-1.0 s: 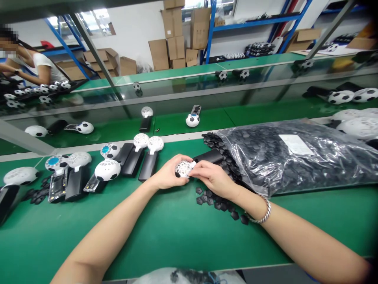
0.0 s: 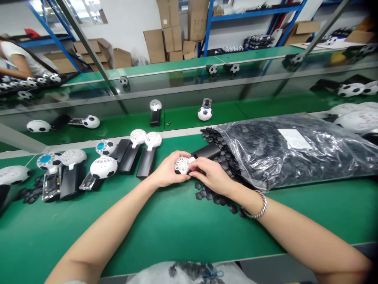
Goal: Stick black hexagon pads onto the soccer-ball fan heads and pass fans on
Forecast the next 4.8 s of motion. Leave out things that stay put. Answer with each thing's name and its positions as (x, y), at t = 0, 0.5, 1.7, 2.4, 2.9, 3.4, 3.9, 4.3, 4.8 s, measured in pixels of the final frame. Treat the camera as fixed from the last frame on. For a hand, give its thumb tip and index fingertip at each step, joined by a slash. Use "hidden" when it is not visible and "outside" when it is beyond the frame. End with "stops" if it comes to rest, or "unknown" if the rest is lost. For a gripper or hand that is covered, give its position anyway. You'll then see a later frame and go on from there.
soccer-ball fan with black handle: (189, 162) (190, 162) (190, 161) (174, 115) (159, 100) stops
soccer-ball fan with black handle: (155, 111) (155, 111) (155, 111) (155, 111) (191, 101) (197, 112) (181, 154) (185, 157) (187, 158)
left hand: (189, 177)/(190, 157) (189, 178)/(189, 154) (189, 177)/(191, 155) (171, 129)/(168, 118) (192, 110)/(184, 102) (196, 136)/(196, 116) (179, 173)/(179, 147) (181, 170)/(183, 145) (181, 172)/(184, 147)
right hand: (192, 172)/(190, 173) (192, 173)/(190, 176) (191, 168)/(192, 170) (209, 143)/(207, 137) (207, 121)/(208, 118) (220, 164)/(213, 166) (211, 161)/(210, 165) (206, 163)/(203, 166) (206, 162)/(199, 160)

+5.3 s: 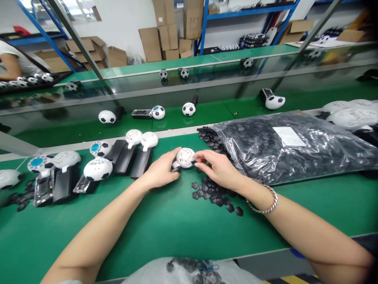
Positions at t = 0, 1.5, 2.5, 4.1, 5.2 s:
left hand: (177, 173)/(182, 148) (180, 165)/(192, 148) (194, 174)/(193, 150) (184, 177)/(190, 154) (186, 174)/(186, 155)
right hand: (198, 163)/(192, 161) (203, 172)/(203, 171) (195, 168)/(195, 170) (193, 170)/(191, 171) (193, 192)/(193, 189)

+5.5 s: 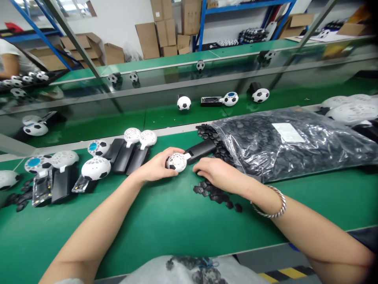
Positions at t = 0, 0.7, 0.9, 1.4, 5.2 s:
left hand: (178, 173)/(184, 153) (185, 173)/(185, 154) (186, 172)/(185, 155) (183, 165)/(186, 152) (181, 162)/(184, 140)

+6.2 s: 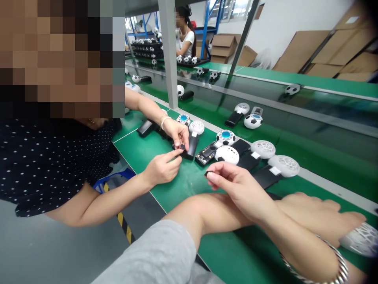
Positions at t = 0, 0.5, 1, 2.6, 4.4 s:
soccer-ball fan with black handle: (357, 236) (352, 232) (355, 233) hidden (341, 229)
black hexagon pad: (209, 174) (197, 163) (197, 163) (200, 162) (193, 174)
right hand: (206, 173)/(208, 175) (194, 165)/(199, 165) (196, 165)/(200, 164) (207, 167)/(202, 170) (203, 185)/(196, 188)

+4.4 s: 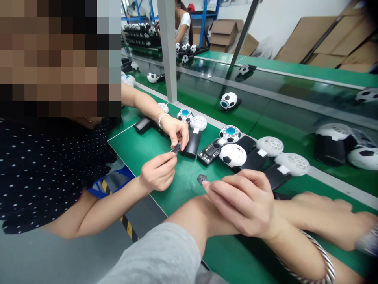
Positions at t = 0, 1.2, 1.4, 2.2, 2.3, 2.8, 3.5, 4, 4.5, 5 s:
soccer-ball fan with black handle: (367, 239) hidden hidden (372, 230) (374, 230) outside (371, 229) stops
black hexagon pad: (202, 179) (289, 200) outside outside outside outside hidden hidden hidden hidden
right hand: (215, 191)/(207, 195) (294, 206)/(290, 199) outside outside outside outside outside outside outside outside

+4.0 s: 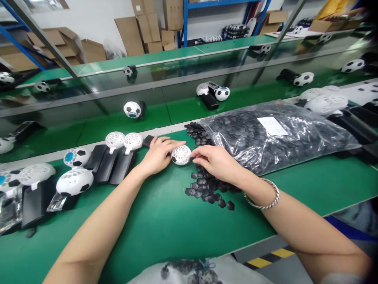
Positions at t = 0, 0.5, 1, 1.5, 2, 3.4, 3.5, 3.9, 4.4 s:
left hand: (169, 156)/(185, 143) (186, 168)/(184, 143) (184, 169)/(185, 145) (187, 167)/(185, 145) (187, 167)/(186, 145) (178, 172)/(191, 156) (178, 172)/(190, 156) (182, 173)/(189, 149) (184, 169)/(191, 149)
right hand: (195, 158)/(189, 159) (191, 157)/(185, 158) (188, 159)/(186, 162) (185, 160)/(189, 161) (186, 161)/(190, 157) (194, 165)/(191, 166) (192, 164)/(189, 165) (188, 165)/(186, 167) (184, 164)/(189, 164)

